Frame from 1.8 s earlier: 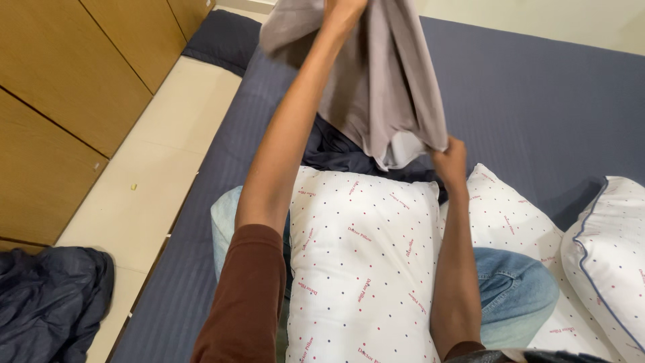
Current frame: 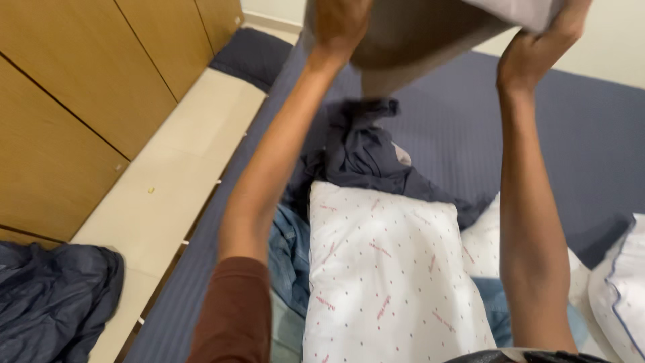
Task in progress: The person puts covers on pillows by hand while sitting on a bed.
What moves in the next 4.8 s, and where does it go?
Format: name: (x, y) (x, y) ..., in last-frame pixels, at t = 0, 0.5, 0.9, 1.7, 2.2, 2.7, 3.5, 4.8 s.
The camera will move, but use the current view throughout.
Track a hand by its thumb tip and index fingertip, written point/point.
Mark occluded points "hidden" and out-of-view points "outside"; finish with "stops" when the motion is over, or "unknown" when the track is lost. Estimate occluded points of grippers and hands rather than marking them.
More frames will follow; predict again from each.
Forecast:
grey-mauve pillowcase: (423, 32) (400, 139) (386, 134) (395, 144) (405, 145) (417, 153) (414, 158) (414, 160)
white dotted pillow: (388, 277) (388, 277) (394, 292) (393, 288) (391, 281) (379, 280) (387, 291) (386, 286)
left hand: (368, 2)/outside (352, 157)/(358, 144) (428, 169)/(431, 166) (409, 199)/(425, 197) (454, 215)/(450, 212) (374, 149)/(375, 142) (350, 147)/(349, 139) (347, 157)/(346, 151)
right hand: (535, 26)/outside (460, 196)/(459, 191) (447, 214)/(459, 225) (443, 202)/(454, 195) (474, 210)/(476, 196) (439, 241)/(444, 233) (349, 214)/(359, 208) (350, 179)/(356, 155)

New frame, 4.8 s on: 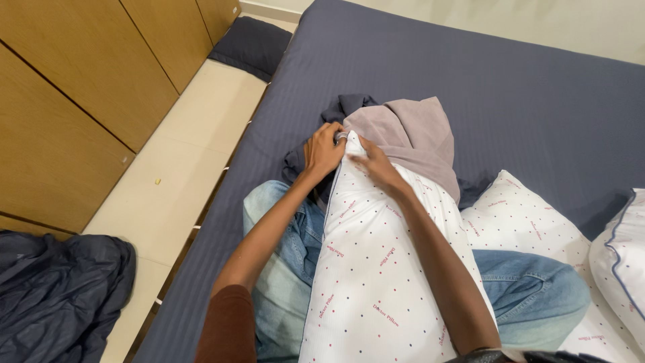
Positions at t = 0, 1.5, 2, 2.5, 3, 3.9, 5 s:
grey-mauve pillowcase: (408, 136) (435, 119) (394, 110) (387, 117) (375, 127) (420, 119) (413, 103)
white dotted pillow: (388, 257) (380, 242) (362, 236) (366, 241) (370, 237) (366, 193) (419, 177)
left hand: (343, 137)/(343, 131) (348, 125)/(341, 106) (335, 179)/(334, 158) (412, 163)/(417, 152) (422, 161)/(425, 159) (479, 173)/(481, 170) (360, 122)/(364, 103)
right hand: (348, 158)/(353, 135) (361, 110)/(359, 87) (364, 111)/(361, 104) (425, 178)/(431, 173) (435, 171)/(440, 171) (440, 214)/(466, 193) (342, 169)/(361, 113)

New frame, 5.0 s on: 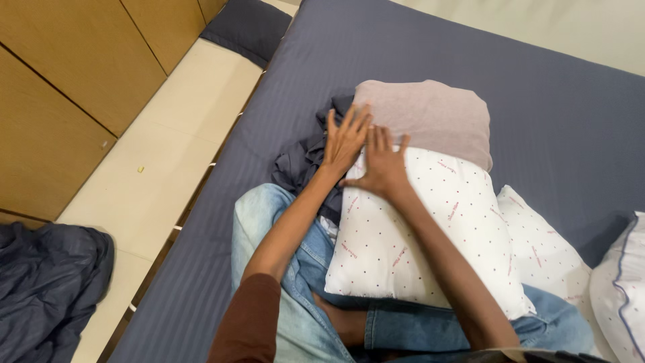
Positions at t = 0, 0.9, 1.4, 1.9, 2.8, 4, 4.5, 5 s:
grey-mauve pillowcase: (423, 119) (412, 103) (413, 100) (419, 113) (421, 107) (452, 124) (394, 133) (424, 162)
white dotted pillow: (423, 202) (422, 187) (412, 175) (412, 186) (398, 175) (411, 171) (397, 202) (401, 238)
left hand: (363, 134)/(369, 113) (355, 128)/(361, 105) (360, 129)/(359, 115) (366, 154)/(368, 146) (463, 171)/(467, 170) (403, 126)/(421, 113) (367, 211)/(372, 202) (370, 176)/(338, 177)
right hand: (340, 186)/(366, 125) (386, 149)/(371, 126) (372, 118)/(372, 115) (469, 173)/(477, 169) (463, 180)/(500, 164) (468, 195)/(464, 192) (471, 203)/(466, 189) (476, 246)/(473, 240)

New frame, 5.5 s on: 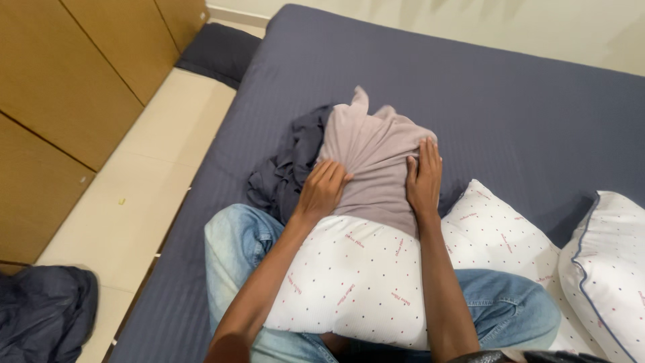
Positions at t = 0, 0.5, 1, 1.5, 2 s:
left hand: (349, 176)/(338, 179) (334, 137)/(339, 125) (331, 189)/(320, 193) (324, 184)/(310, 200) (320, 180)/(307, 190)
right hand: (411, 157)/(419, 142) (430, 157)/(425, 165) (428, 145)/(432, 143) (431, 140)/(425, 147) (430, 134)/(421, 147)

